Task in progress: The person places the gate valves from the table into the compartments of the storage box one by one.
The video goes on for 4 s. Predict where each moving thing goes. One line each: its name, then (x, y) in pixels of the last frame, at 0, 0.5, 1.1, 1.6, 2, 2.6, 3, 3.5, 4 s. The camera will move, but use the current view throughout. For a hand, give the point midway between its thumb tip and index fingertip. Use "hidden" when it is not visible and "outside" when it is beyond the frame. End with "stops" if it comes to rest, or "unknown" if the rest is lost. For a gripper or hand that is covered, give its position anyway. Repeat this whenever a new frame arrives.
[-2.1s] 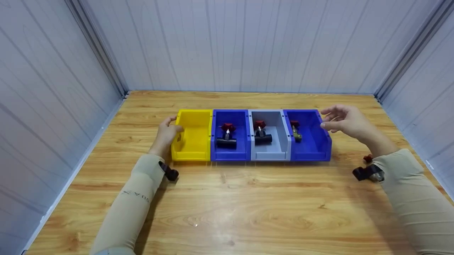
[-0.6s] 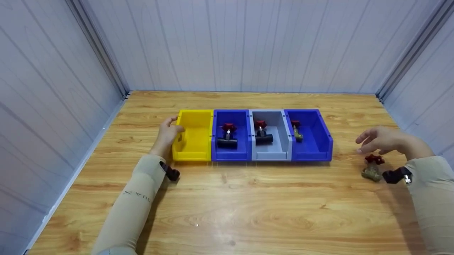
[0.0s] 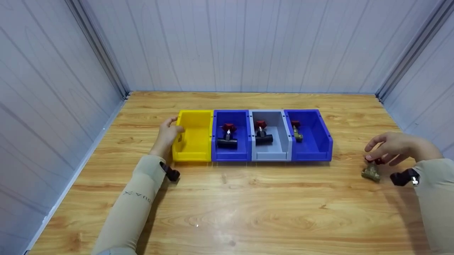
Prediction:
brass gate valve with red handwheel: (372, 169) (371, 169) (363, 165) (357, 157) (356, 153) (354, 152) (351, 148) (351, 137) (345, 131)
right hand: (363, 153) (363, 161) (359, 160) (352, 150) (350, 148) (349, 146) (345, 142) (343, 132) (340, 124)

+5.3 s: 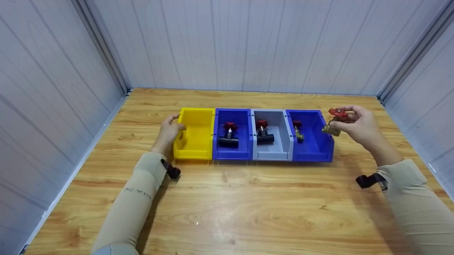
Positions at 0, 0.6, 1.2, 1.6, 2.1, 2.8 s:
brass gate valve with red handwheel: (334, 123) (322, 122) (314, 120) (309, 119) (302, 119) (291, 118)
right hand: (330, 116) (318, 114) (310, 112) (306, 112) (299, 111) (288, 110)

